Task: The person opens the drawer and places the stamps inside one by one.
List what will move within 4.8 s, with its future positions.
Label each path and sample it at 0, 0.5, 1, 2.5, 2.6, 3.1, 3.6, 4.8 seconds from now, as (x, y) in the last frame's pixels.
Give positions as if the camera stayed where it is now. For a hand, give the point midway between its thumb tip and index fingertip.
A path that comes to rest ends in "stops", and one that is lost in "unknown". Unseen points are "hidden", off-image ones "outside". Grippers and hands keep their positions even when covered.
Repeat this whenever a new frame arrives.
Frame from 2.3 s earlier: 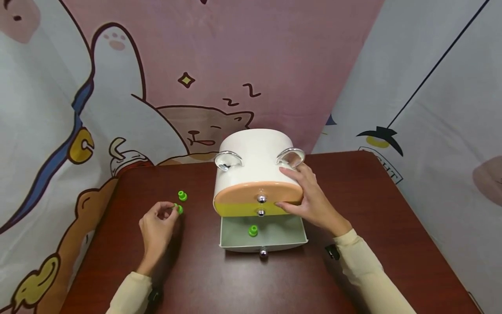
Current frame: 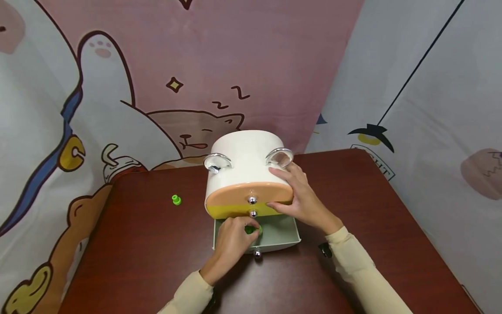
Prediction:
small green stamp: (177, 200) (177, 200) (177, 200) (177, 200) (177, 200) (180, 200) (181, 199) (196, 214)
left hand: (264, 230) (265, 232) (262, 233) (176, 198) (177, 197) (184, 199) (184, 198) (196, 215)

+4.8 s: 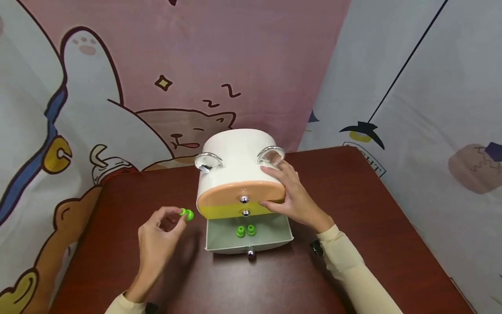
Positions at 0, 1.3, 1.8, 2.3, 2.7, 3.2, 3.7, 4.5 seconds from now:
small green stamp: (187, 215) (262, 227) (267, 228) (263, 232) (258, 228) (258, 228) (258, 228) hidden
pale green drawer with silver knob: (249, 236) (249, 236) (249, 236) (249, 236) (249, 236) (249, 235) (247, 225) (244, 217)
left hand: (188, 216) (264, 228) (268, 230) (267, 229) (253, 248) (256, 256) (255, 238) (250, 221)

